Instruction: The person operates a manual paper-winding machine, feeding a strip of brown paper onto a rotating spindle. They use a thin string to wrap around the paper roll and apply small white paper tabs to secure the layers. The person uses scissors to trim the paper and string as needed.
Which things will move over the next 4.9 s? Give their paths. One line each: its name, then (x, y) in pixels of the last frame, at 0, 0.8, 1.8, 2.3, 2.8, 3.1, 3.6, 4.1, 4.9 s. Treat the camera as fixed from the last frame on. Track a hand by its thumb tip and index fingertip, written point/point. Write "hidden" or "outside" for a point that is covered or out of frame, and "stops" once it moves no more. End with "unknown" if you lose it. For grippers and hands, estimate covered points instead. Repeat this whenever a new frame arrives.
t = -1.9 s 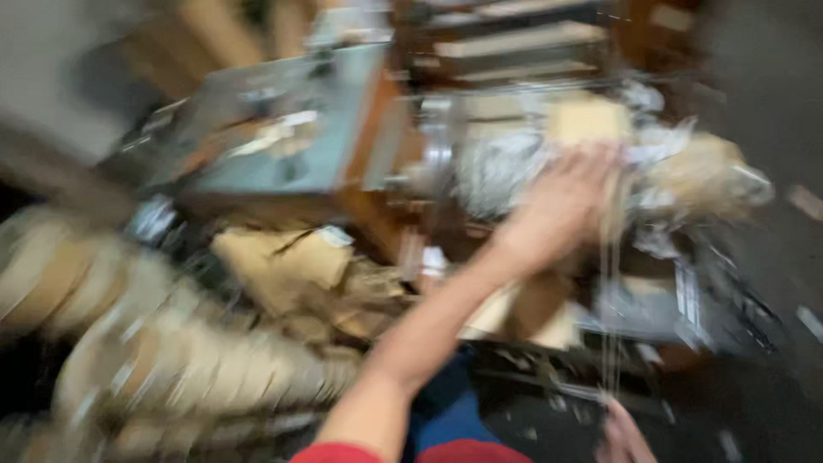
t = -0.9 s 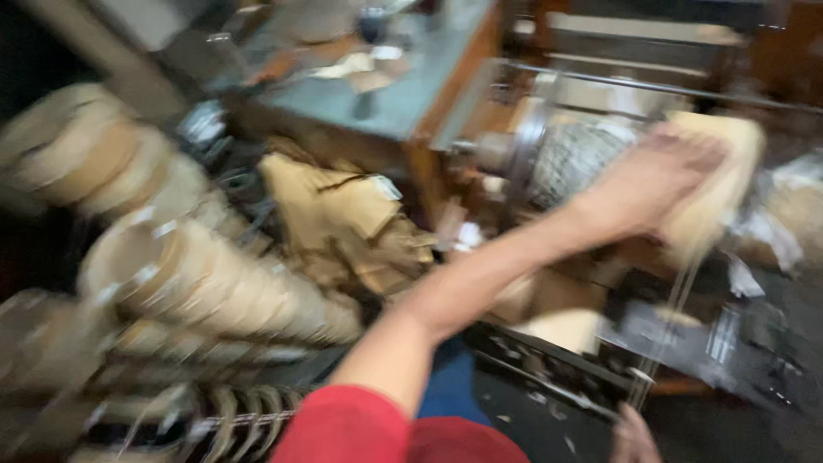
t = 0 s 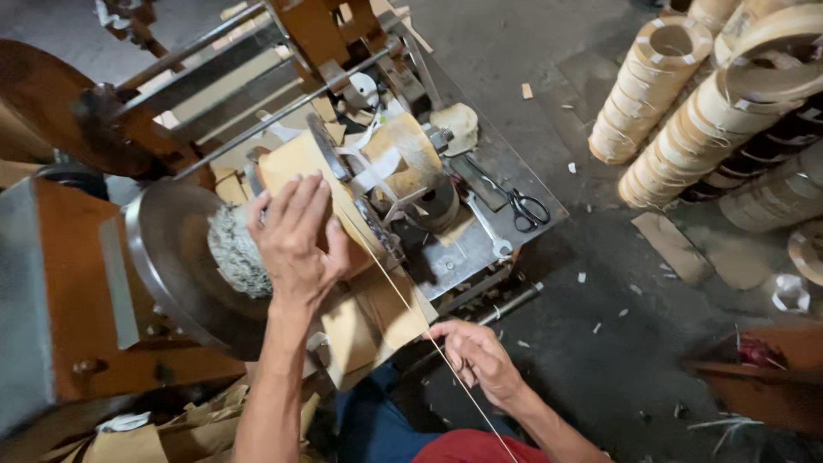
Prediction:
brown paper-wrapped coil: (321, 193) (315, 191) (316, 192) (316, 187) (306, 182) (308, 180) (312, 185) (308, 180) (317, 190)
thin string: (409, 309) (400, 304) (422, 322) (422, 322) (422, 322) (422, 322) (422, 322) (467, 382) (408, 279)
white paper tab: hidden hidden (392, 181) (392, 181) (392, 181) (392, 181) (392, 181) (361, 223) (316, 175)
left hand: (332, 219)/(324, 182) (329, 223)/(328, 191) (316, 215)/(321, 179) (316, 200)/(317, 166) (313, 203)/(300, 161) (308, 194)/(261, 141) (324, 206)/(314, 202) (364, 216)/(347, 206) (329, 189)/(310, 156)
right hand: (453, 337)/(429, 335) (449, 364)/(434, 355) (411, 227)/(421, 206) (453, 244)/(444, 239) unknown

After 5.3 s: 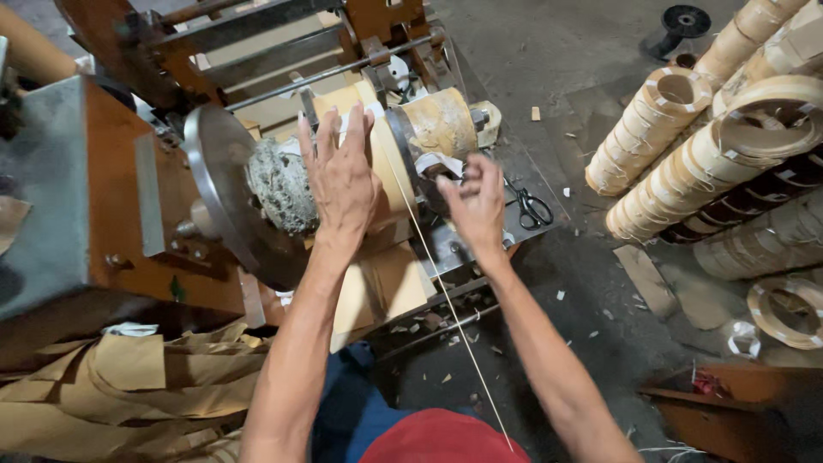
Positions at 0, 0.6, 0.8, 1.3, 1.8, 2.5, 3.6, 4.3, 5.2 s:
thin string: (446, 296) (418, 229) (427, 244) (413, 227) (451, 293) (416, 232) (481, 363) (413, 227) (427, 244)
white paper tab: (360, 113) (353, 105) (348, 98) hidden hidden hidden hidden hidden hidden
white paper tab: (438, 163) (397, 194) (394, 174) (375, 136) (361, 117) (342, 92) hidden hidden hidden
white paper tab: hidden hidden (447, 169) (447, 169) (432, 161) (380, 144) (349, 94) hidden hidden
left hand: (357, 154)/(359, 108) (399, 183)/(382, 180) (385, 172)/(371, 169) (372, 165)/(375, 125) (392, 176)/(382, 148) (366, 151)/(356, 137) (395, 182)/(385, 178) (365, 141)/(369, 104) (408, 195)/(393, 182)
right hand: (447, 185)/(464, 172) (429, 251)/(425, 234) (444, 278)/(440, 258) (427, 254)/(421, 237) (454, 154)/(459, 158) (433, 258)/(426, 244) (411, 233)/(408, 209) (430, 259)/(423, 247) (425, 205)/(419, 202)

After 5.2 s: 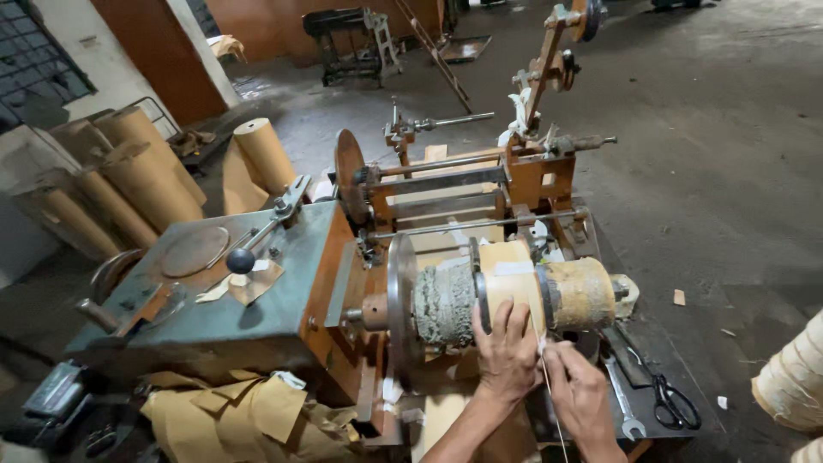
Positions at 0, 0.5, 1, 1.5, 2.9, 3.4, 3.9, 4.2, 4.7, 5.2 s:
thin string: (553, 401) (545, 393) outside outside outside outside outside outside (557, 431) (558, 426)
spindle with large metal disc: (403, 309) (403, 313) (408, 310) (403, 311) (405, 311) (405, 310) (405, 310) (405, 310) (405, 309) (405, 288)
white paper tab: hidden hidden (576, 323) (567, 322) (576, 341) (571, 323) (551, 340) (538, 352) (536, 319) hidden
left hand: (540, 348)/(528, 332) (520, 308)/(510, 302) (521, 318)/(529, 290) (509, 310)/(521, 281) (534, 391)/(526, 384) (535, 390)/(528, 381) (547, 353)/(524, 341) (541, 347)/(528, 344) (522, 316)/(510, 320) (428, 315)/(430, 292)
right hand: (554, 362)/(547, 358) (562, 433)/(562, 416) (573, 410)/(562, 389) (588, 330)/(593, 325) (572, 337)/(568, 334) (574, 336)/(588, 315) (552, 341)/(569, 330) (560, 415)/(562, 383) outside outside

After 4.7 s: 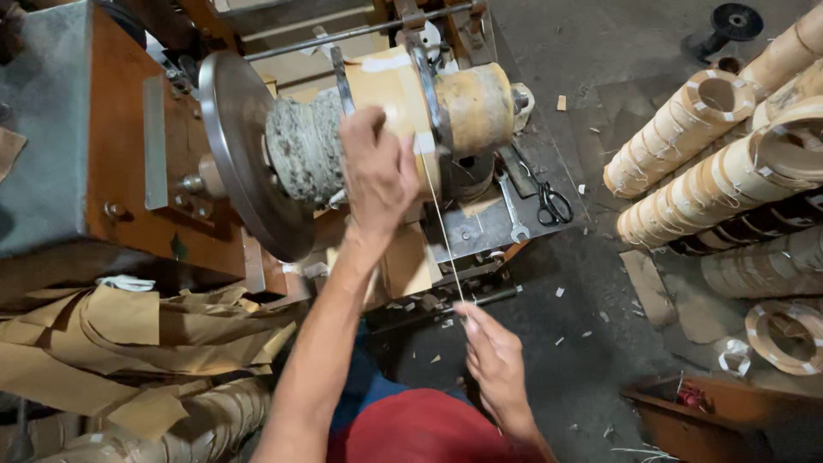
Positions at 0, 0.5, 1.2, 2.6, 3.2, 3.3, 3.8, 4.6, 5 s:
brown paper-wrapped coil: (390, 116) (393, 120) (393, 121) (394, 126) (392, 128) (391, 129) (387, 134) (397, 131) (389, 132)
thin string: (450, 257) (450, 255) (446, 251) (468, 356) stops
black-handled scissors: (545, 194) (545, 194) (545, 194) (548, 264) (454, 204) (453, 206) (446, 189) (498, 238) (461, 226)
spindle with large metal disc: (247, 157) (240, 127) (238, 123) (236, 132) (246, 153) (244, 153) (243, 155) (240, 148) (246, 159)
left hand: (406, 141)/(392, 149) (280, 160)/(272, 126) (239, 146)/(225, 101) (363, 98)/(347, 76) (388, 65)/(373, 61) (397, 79)/(369, 70) (395, 82)/(380, 83) (359, 51)/(357, 55) (397, 109)/(385, 105)
right hand: (471, 326)/(456, 310) (478, 328)/(464, 310) (471, 323)/(458, 311) (557, 266)/(542, 283) (518, 198)/(473, 257) (517, 200)/(474, 257) (486, 183)/(465, 231) (535, 290)/(484, 298) (518, 249)/(482, 292)

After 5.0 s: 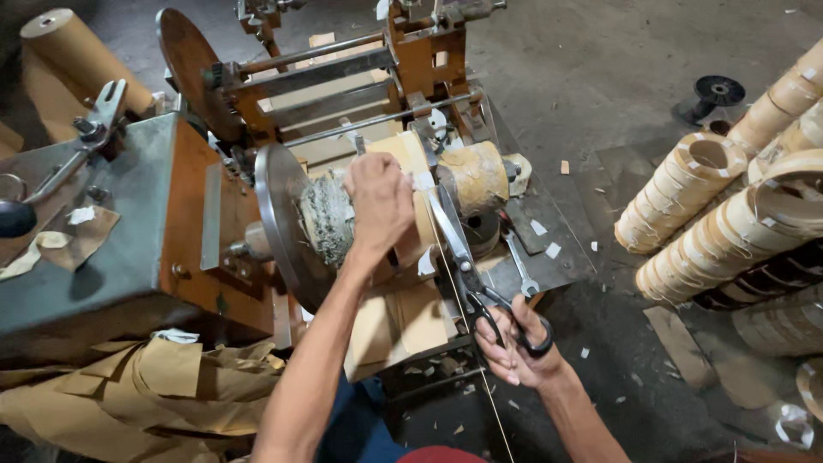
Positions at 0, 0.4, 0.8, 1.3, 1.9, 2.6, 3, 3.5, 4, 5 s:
black-handled scissors: (471, 277) (453, 244) (524, 259) (484, 287) (462, 253) (494, 298) (497, 291) (473, 271) (445, 241) (455, 246)
left hand: (412, 180)/(402, 178) (396, 157)/(395, 155) (392, 133)/(394, 141) (412, 179)/(398, 174) (407, 160)/(398, 169) (388, 179)/(394, 158) (390, 148)/(397, 147) (407, 164)/(394, 162) (400, 159)/(395, 163) (394, 195)/(396, 178)
right hand: (525, 296)/(494, 338) (494, 240)/(471, 286) (566, 297)/(526, 327) (541, 317)/(506, 355) (510, 250)/(489, 299) (547, 351)/(521, 372) (557, 333)/(521, 361) (527, 271)/(504, 323) (479, 232)/(468, 279) (467, 247)/(473, 293)

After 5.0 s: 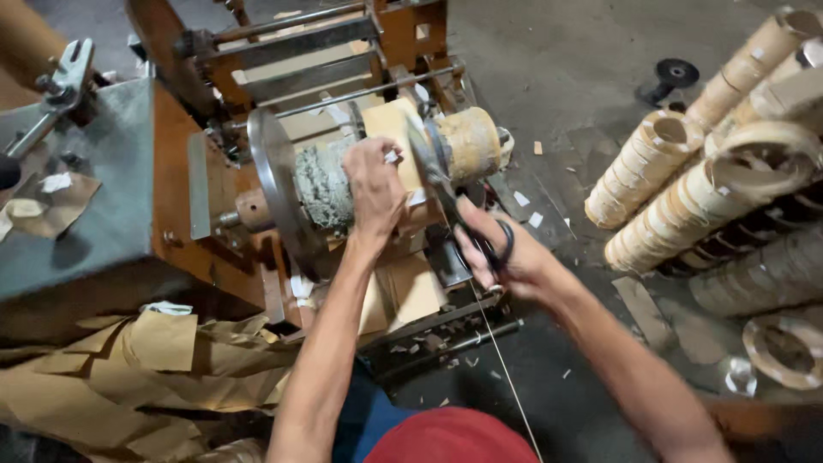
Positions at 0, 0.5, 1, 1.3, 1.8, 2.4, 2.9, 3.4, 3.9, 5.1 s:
brown paper-wrapped coil: (401, 161) (403, 167) (398, 176) (395, 173) (402, 173) (399, 173) (398, 174) (402, 167) (382, 174) (404, 184)
thin string: (494, 341) (494, 341) (494, 341) (494, 341) (494, 341) (494, 341) (494, 341) (494, 341) (494, 341) (459, 283)
black-handled scissors: (453, 203) (472, 228) (457, 228) (452, 210) (481, 229) (462, 239) (455, 227) (526, 212) (522, 260) (493, 203)
spindle with large metal disc: (280, 193) (274, 188) (268, 194) (268, 195) (266, 197) (267, 189) (268, 188) (271, 189) (257, 205) (256, 162)
left hand: (388, 158)/(390, 141) (383, 105)/(391, 111) (402, 128)/(389, 136) (392, 125)/(379, 139) (382, 126)/(384, 132) (410, 164)/(395, 161) (397, 131)/(381, 141) (379, 111)/(375, 121) (414, 381)/(418, 356) (398, 135)/(388, 105)
right hand: (465, 202)/(471, 248) (518, 256)/(495, 291) (508, 225)/(483, 274) (494, 210)/(480, 253) (541, 252)/(512, 290) (517, 259)/(490, 302) (503, 228)/(481, 274) (553, 234)/(528, 261) (511, 282)/(529, 298) (492, 367)/(484, 351)

